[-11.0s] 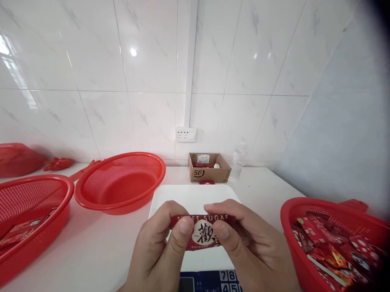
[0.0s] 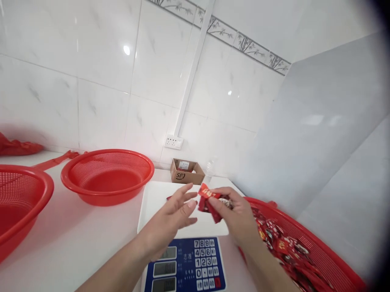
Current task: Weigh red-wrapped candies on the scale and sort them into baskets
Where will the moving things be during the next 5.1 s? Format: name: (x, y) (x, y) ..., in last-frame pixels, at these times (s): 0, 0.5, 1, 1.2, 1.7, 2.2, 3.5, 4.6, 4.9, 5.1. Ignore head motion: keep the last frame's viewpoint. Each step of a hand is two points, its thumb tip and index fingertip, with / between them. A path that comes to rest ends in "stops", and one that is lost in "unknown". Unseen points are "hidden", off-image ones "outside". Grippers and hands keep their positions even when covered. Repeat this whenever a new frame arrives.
orange-red candy with gold lettering: (207, 193) (174, 180) (175, 185) (184, 195) (181, 199) (183, 200) (180, 186) (191, 197) (192, 201) (193, 201)
red and black candy: (204, 204) (185, 187) (195, 178) (192, 183) (184, 184) (185, 188) (195, 186) (197, 191) stops
maroon Sweet Sugar packet: (219, 208) (191, 197) (209, 192) (206, 195) (202, 194) (201, 195) (211, 193) (206, 204) (201, 205) (203, 204)
left hand: (194, 195)/(196, 184) (176, 177)/(178, 175) (175, 178)/(175, 173) (182, 181)/(188, 185) (184, 182)/(186, 186) (185, 182)/(188, 190) (180, 183)/(182, 180) (192, 192)/(191, 199) (193, 194)/(191, 203) (191, 194)/(189, 202)
right hand: (210, 195)/(210, 195) (187, 190)/(185, 182) (203, 187)/(202, 178) (201, 189)/(199, 181) (198, 191)/(193, 182) (192, 192)/(189, 196) (202, 186)/(199, 197) (191, 200)/(197, 214) (185, 205)/(196, 216) (186, 204)/(197, 215)

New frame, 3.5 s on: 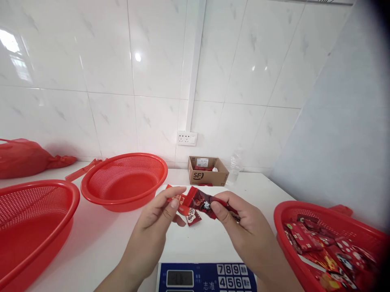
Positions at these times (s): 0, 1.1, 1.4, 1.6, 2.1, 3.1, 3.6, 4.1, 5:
orange-red candy with gold lettering: (180, 200) (194, 218) (195, 226) (196, 227) (192, 229) (196, 220) (199, 226) (197, 233) (196, 230)
red and black candy: (200, 200) (201, 210) stops
maroon Sweet Sugar packet: (227, 211) (219, 229) (211, 230) (213, 231) (217, 230) (225, 227) (215, 241) (216, 239) (216, 243)
left hand: (178, 197)/(184, 190) (194, 212)/(194, 222) (194, 217)/(192, 231) (191, 217)/(189, 229) (206, 228)/(190, 246) (197, 222)/(208, 243) (196, 230)/(203, 250) (190, 240)/(193, 260) (193, 234)/(197, 258)
right hand: (211, 200)/(210, 215) (194, 223)/(205, 244) (185, 232)/(205, 247) (185, 231)/(206, 247) (202, 219)/(203, 239) (204, 220)/(204, 236) (197, 235)/(202, 257) (201, 240)/(202, 255) (196, 240)/(204, 258)

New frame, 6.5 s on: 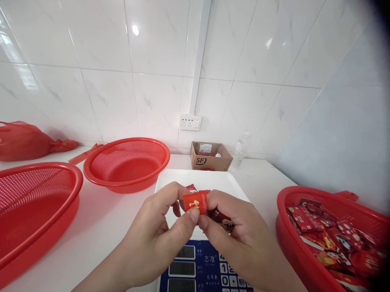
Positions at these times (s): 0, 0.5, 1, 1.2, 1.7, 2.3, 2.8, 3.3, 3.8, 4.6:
orange-red candy with gold lettering: (196, 202) (199, 202) (197, 205) (194, 204) (202, 196) (213, 213) (217, 216) (219, 216) (218, 204) (181, 198)
maroon Sweet Sugar packet: (219, 219) (220, 218) (220, 220) (221, 217) (227, 209) (226, 227) (209, 234) (206, 230) (204, 226) (206, 223)
left hand: (196, 207)/(195, 218) (193, 210)/(194, 229) (199, 208)/(195, 228) (197, 206)/(194, 229) (202, 204)/(199, 214) (206, 217)/(202, 237) (205, 218)/(203, 239) (208, 216)/(200, 239) (202, 202)/(200, 228) (181, 196)/(179, 196)
right hand: (198, 213)/(206, 231) (204, 211)/(209, 227) (200, 215)/(212, 233) (199, 216)/(204, 231) (207, 199)/(210, 213) (204, 226)/(213, 242) (212, 230)/(209, 243) (217, 218)/(211, 236) (201, 204)/(204, 230) (214, 179)/(205, 174)

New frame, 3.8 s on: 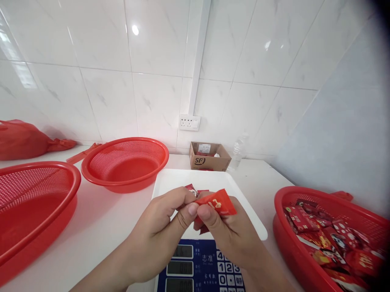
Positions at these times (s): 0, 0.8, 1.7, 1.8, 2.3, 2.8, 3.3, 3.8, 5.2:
orange-red candy with gold lettering: (216, 204) (180, 197) stops
maroon Sweet Sugar packet: (202, 225) (202, 213) stops
large red snack packet: hidden (374, 267) (374, 267) (374, 267) (360, 252) (251, 258) (227, 244) (225, 237) (239, 249)
left hand: (200, 201)/(198, 227) (179, 195)/(178, 196) (197, 206)/(196, 201) (198, 207)/(196, 201) (203, 217)/(202, 210) (245, 263)/(240, 246) (231, 242)/(222, 235) (238, 258)/(249, 273) outside/(232, 289)
right hand: (199, 202)/(202, 229) (212, 179)/(204, 174) outside/(323, 270) outside/(316, 270) (342, 240)/(341, 242) (263, 241)/(250, 240) (230, 240)/(237, 253) (238, 241)/(235, 248) (244, 253)/(230, 249)

